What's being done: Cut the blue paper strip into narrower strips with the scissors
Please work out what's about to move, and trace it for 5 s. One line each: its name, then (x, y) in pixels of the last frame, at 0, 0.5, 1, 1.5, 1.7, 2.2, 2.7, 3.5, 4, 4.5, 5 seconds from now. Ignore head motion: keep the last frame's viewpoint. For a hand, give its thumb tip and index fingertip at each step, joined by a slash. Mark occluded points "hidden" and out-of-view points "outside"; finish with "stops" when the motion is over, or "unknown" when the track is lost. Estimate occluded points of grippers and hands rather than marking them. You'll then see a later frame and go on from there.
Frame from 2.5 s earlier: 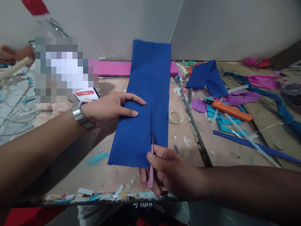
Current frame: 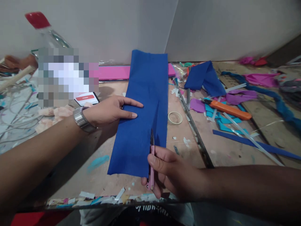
wide blue paper strip: (142, 112) (143, 112) (143, 112) (143, 114) (143, 114) (143, 114) (143, 117) (144, 116) (143, 120) (144, 120) (144, 123)
pink thread-snip scissors: (152, 159) (152, 158) (154, 156) (153, 156) (153, 156) (153, 156) (154, 154) stops
left hand: (142, 117)/(144, 106) (141, 116)/(144, 106) (140, 117)/(144, 106) (140, 118)/(145, 107) (140, 118)/(145, 107) (141, 118)/(145, 107) (141, 120)/(146, 109) (142, 116)/(145, 106) (141, 120)/(146, 109) (140, 121)/(146, 109) (140, 123)/(147, 112)
right hand: (144, 154)/(147, 164) (144, 153)/(146, 161) (148, 150)/(148, 160) (146, 152)/(147, 161) (146, 152)/(148, 163) (147, 150)/(148, 162) (146, 149)/(147, 158) (147, 149)/(147, 158) (146, 147)/(146, 157) stops

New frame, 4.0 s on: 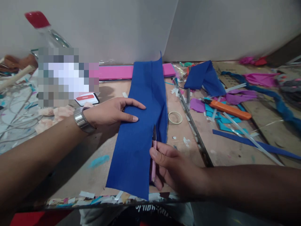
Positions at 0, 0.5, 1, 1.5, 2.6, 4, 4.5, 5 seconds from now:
wide blue paper strip: (143, 120) (144, 120) (144, 123) (144, 123) (144, 126) (144, 131) (144, 131) (144, 128)
pink thread-snip scissors: (154, 153) (154, 154) (155, 152) (154, 152) (153, 151) (156, 149) (156, 149) (157, 146)
right hand: (146, 147)/(146, 157) (146, 147)/(147, 157) (147, 146)/(146, 155) (146, 145)/(147, 157) (149, 143)/(146, 153) (150, 141)/(151, 159) (149, 141)/(150, 158) (151, 136)/(149, 147)

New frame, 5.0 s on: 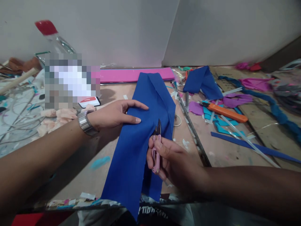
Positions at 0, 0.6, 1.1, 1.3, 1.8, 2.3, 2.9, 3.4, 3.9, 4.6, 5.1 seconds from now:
wide blue paper strip: (144, 130) (144, 130) (144, 128) (143, 125) (142, 121) (142, 120) (140, 119) (141, 115) (147, 119) (145, 123) (146, 124)
pink thread-snip scissors: (157, 147) (156, 147) (156, 147) (157, 147) (184, 101) (162, 134) (175, 113) (174, 116) (185, 96) (169, 141) (166, 137)
left hand: (143, 121)/(149, 109) (143, 122)/(149, 111) (143, 121)/(149, 108) (143, 107)/(146, 102) (140, 115)/(137, 95) (141, 111)/(134, 89) (137, 105)/(132, 85) (135, 101)/(131, 77) (144, 117)/(144, 98) (142, 114)/(141, 94) (143, 116)/(144, 96)
right hand: (152, 137)/(150, 148) (149, 139)/(151, 152) (155, 138)/(142, 147) (153, 139)/(142, 149) (173, 106)/(170, 115) (158, 124)/(147, 128) (172, 106)/(164, 113) (175, 103)/(163, 112) (176, 104)/(175, 104) (164, 138)/(160, 139) (163, 136)/(159, 143)

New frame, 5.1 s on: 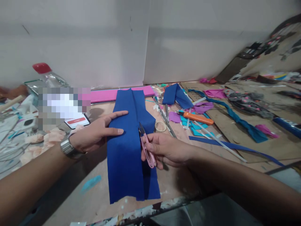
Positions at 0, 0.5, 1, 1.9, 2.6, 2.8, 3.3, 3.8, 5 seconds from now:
wide blue paper strip: (132, 137) (133, 143) (131, 144) (134, 140) (133, 141) (132, 142) (132, 143) (132, 144) (132, 146)
left hand: (127, 130)/(129, 112) (129, 137)/(130, 114) (129, 138)/(129, 114) (130, 134)/(127, 110) (130, 135)/(127, 110) (130, 135)/(127, 110) (129, 135)/(128, 111) (130, 135)/(128, 111) (131, 140)/(135, 117)
right hand: (143, 145)/(143, 152) (141, 135)/(143, 150) (140, 136)/(144, 150) (142, 135)/(149, 137) (138, 138)/(141, 145) (139, 139)/(137, 144) (140, 140)/(141, 146) (140, 140)/(142, 147) (140, 136)/(140, 144)

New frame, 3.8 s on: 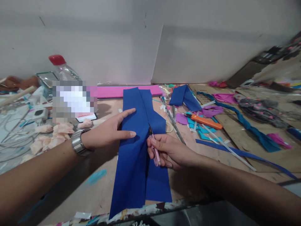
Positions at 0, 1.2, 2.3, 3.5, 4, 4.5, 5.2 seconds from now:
left hand: (138, 133)/(137, 109) (140, 138)/(143, 116) (140, 139)/(141, 111) (138, 124)/(139, 108) (139, 128)/(142, 111) (140, 133)/(144, 113) (140, 135)/(144, 114)
right hand: (149, 139)/(149, 146) (148, 135)/(147, 143) (148, 137)/(148, 144) (150, 138)/(146, 148) (152, 133)/(147, 142) (153, 134)/(148, 141) (150, 136)/(149, 144)

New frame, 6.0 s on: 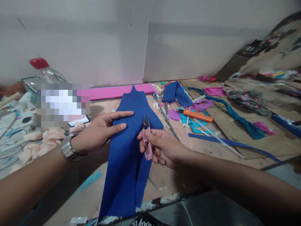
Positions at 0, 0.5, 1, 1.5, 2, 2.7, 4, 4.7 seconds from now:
wide blue paper strip: (130, 145) (128, 144) (120, 139) (120, 137) (119, 137) (122, 135) (133, 168) (123, 172)
pink thread-snip scissors: (147, 137) (146, 139) (132, 122) (132, 119) (130, 121) (145, 118) (169, 155) outside
left hand: (130, 125)/(133, 112) (128, 127)/(126, 100) (122, 119)/(115, 88) (121, 118)/(111, 86) (121, 119)/(111, 87) (112, 108)/(105, 85) (122, 154)/(117, 129) (126, 147)/(123, 131)
right hand: (142, 129)/(138, 138) (139, 131)/(135, 140) (126, 118)/(123, 126) (126, 114)/(123, 122) (124, 117)/(124, 125) (140, 118)/(138, 121) (166, 158)/(167, 160) (135, 216)/(126, 220)

